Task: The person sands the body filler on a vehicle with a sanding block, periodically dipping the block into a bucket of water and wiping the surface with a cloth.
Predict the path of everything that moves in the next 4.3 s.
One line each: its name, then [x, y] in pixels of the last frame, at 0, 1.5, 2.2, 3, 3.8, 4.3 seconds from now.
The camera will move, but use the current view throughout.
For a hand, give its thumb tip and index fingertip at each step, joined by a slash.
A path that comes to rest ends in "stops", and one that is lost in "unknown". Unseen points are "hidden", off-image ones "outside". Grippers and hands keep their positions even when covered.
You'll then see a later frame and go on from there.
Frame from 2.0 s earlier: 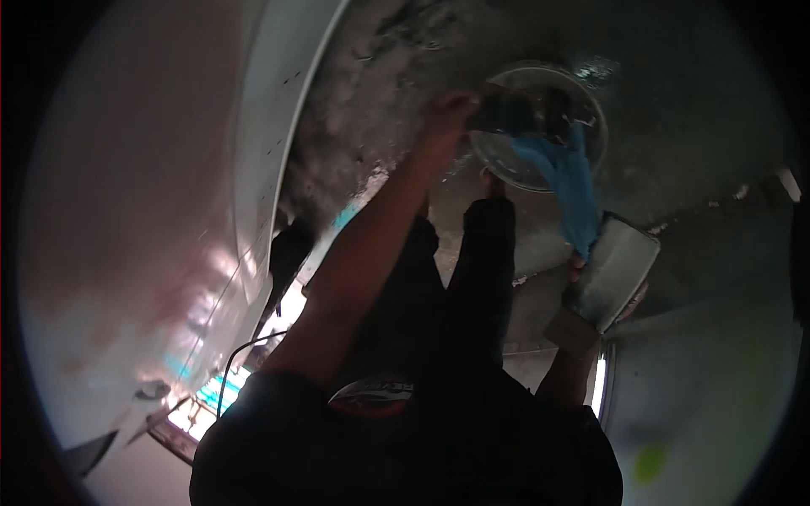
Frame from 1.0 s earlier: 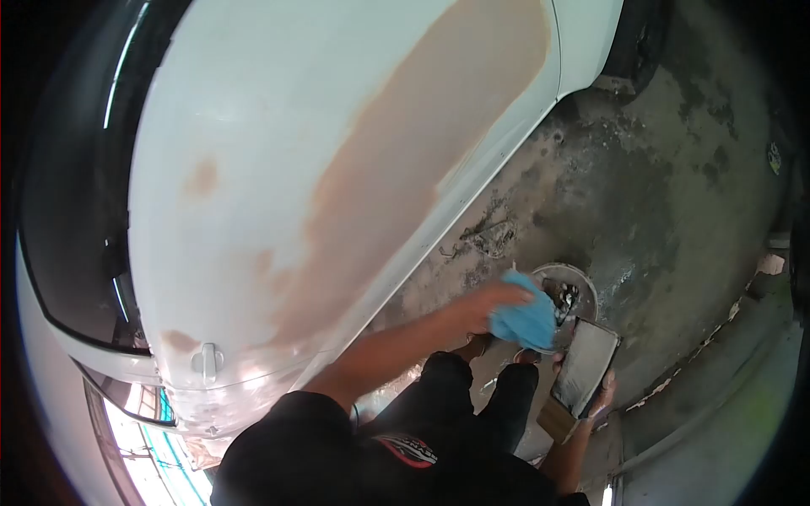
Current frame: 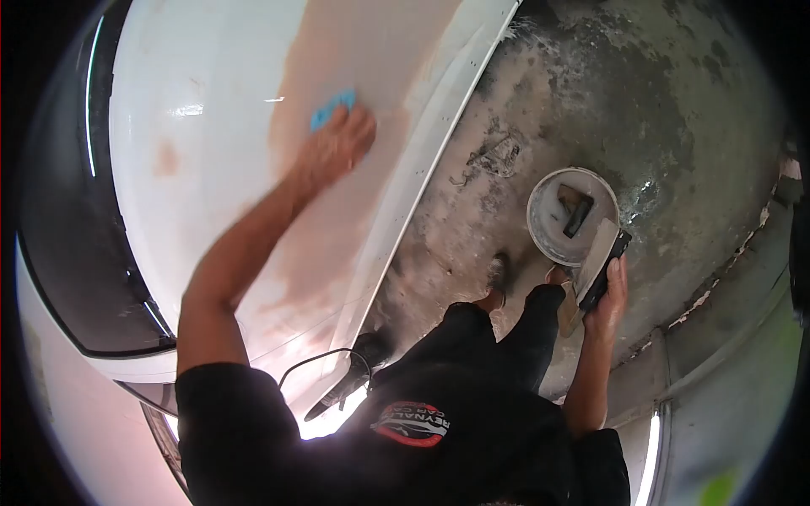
blue cloth: [333, 110] [132, 109] [128, 106] [125, 104] [98, 99] [127, 99]
black sanding block with sandpaper: [600, 267] [320, 248] [407, 37] [421, 69] [392, 102] [414, 57]
left hand: [352, 144]/[363, 127] [154, 112]/[149, 76] [135, 112]/[136, 75] [133, 107]/[137, 71] [102, 112]/[107, 87] [136, 101]/[140, 64]
right hand: [617, 260]/[611, 238] [306, 262]/[307, 240] [391, 47]/[420, 17] [409, 31]/[436, 5] [378, 111]/[396, 83] [397, 71]/[419, 43]

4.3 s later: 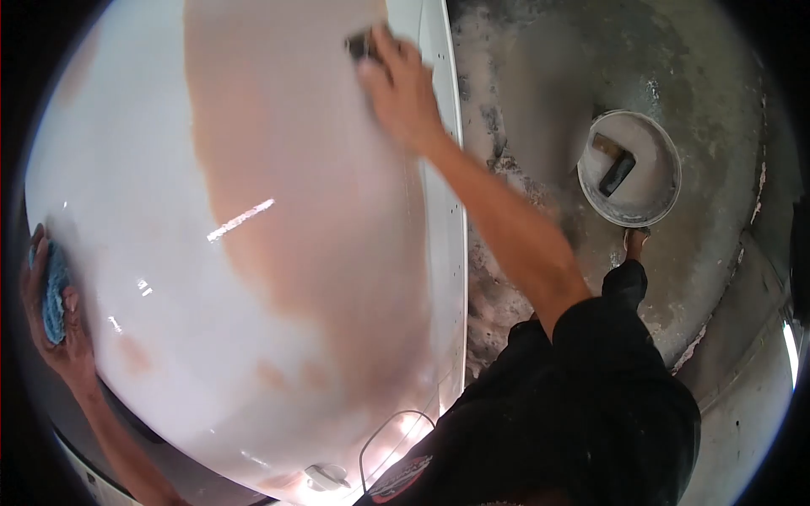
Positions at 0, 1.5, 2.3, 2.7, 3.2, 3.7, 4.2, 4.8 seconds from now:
black sanding block with sandpaper: [373, 63] [229, 155] [238, 190] outside [236, 179] [249, 257] [251, 249] [218, 153]
right hand: [363, 91]/[369, 44] [247, 210]/[215, 159] [252, 231]/[219, 180] [216, 6]/outside [256, 227]/[220, 174] [258, 278]/[219, 220] [255, 262]/[215, 214] [219, 167]/[195, 101]

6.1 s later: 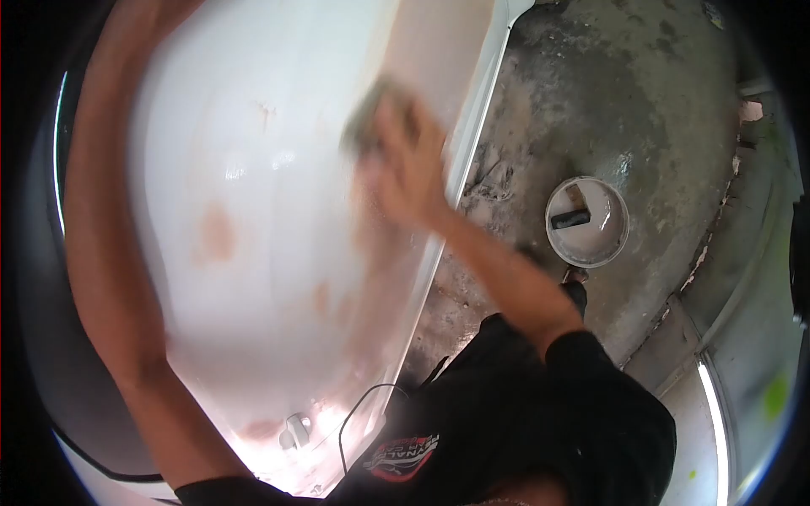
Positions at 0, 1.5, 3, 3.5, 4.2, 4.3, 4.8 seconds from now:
black sanding block with sandpaper: [380, 124] [379, 182] outside outside [370, 183] [382, 122] [374, 230]
right hand: [371, 166]/[376, 113] [370, 189]/[375, 145] [402, 28]/outside outside [362, 188]/[354, 141] [377, 155]/[372, 108] [350, 233]/[333, 211]

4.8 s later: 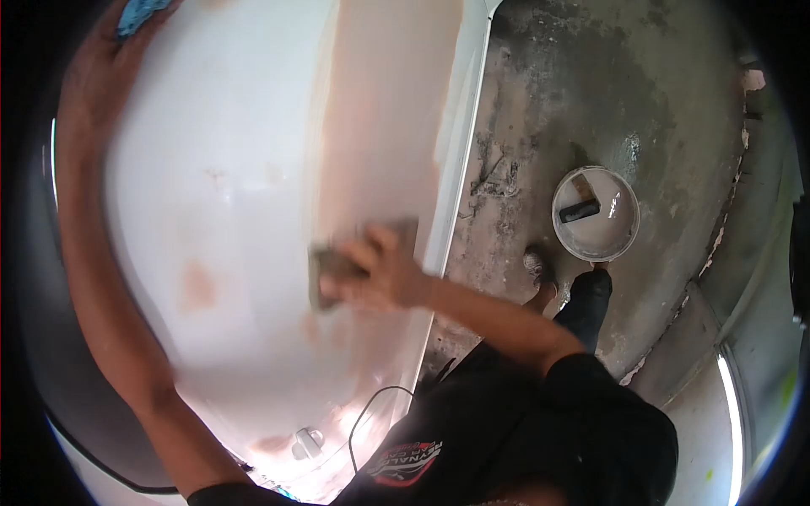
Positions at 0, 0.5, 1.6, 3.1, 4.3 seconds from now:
blue cloth: [142, 13] [156, 4] outside [150, 4] [142, 9]
black sanding block with sandpaper: [358, 263] [366, 277] [370, 182] [346, 208] outside
right hand: [337, 267]/[314, 251] [342, 273]/[338, 237] [357, 183]/[342, 144] [339, 217]/[321, 174] outside

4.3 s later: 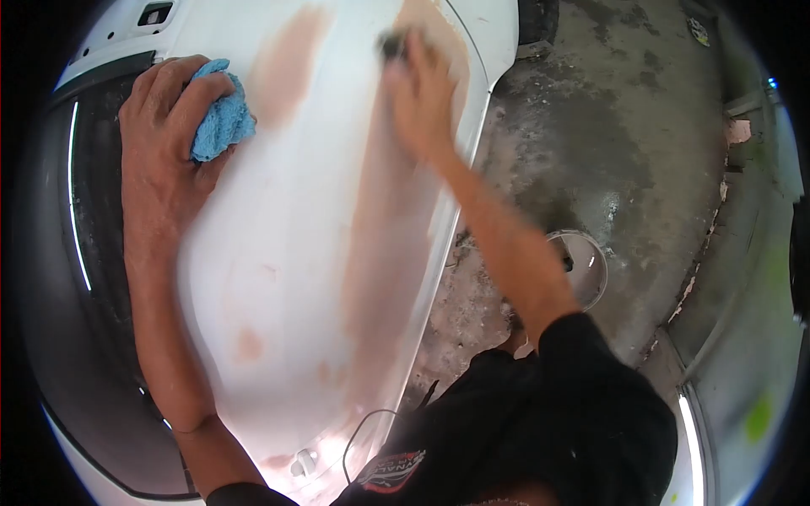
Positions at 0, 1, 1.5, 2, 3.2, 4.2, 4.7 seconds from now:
black sanding block with sandpaper: [401, 54] [401, 77] [403, 95] [404, 132] [411, 130] [400, 65] [394, 96]
left hand: [222, 121]/[223, 83] [214, 120]/[223, 76] [212, 121]/[223, 76] [211, 116]/[222, 78] [246, 115]/[236, 90] [229, 115]/[235, 76] [226, 114]/[234, 73]
right hand: [389, 90]/[408, 49] [391, 113]/[403, 71] [394, 128]/[403, 90] [394, 165]/[406, 125] [394, 100]/[414, 66] [391, 99]/[402, 65] [385, 130]/[397, 89]

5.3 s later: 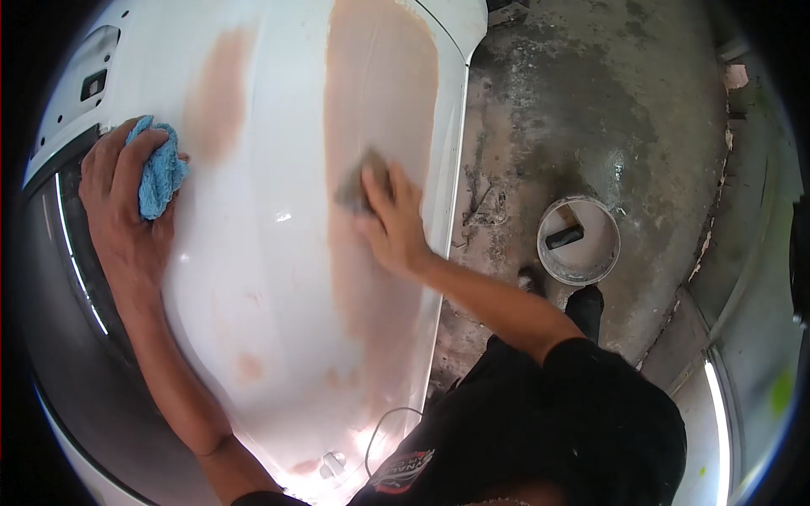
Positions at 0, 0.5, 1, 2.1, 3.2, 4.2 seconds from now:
blue cloth: [159, 171] [155, 171] hidden [138, 164] hidden [163, 164]
black sanding block with sandpaper: [367, 187] [359, 207] hidden [392, 121] [337, 105] [343, 28]
right hand: [361, 194]/[365, 147] [360, 214]/[355, 172] unknown

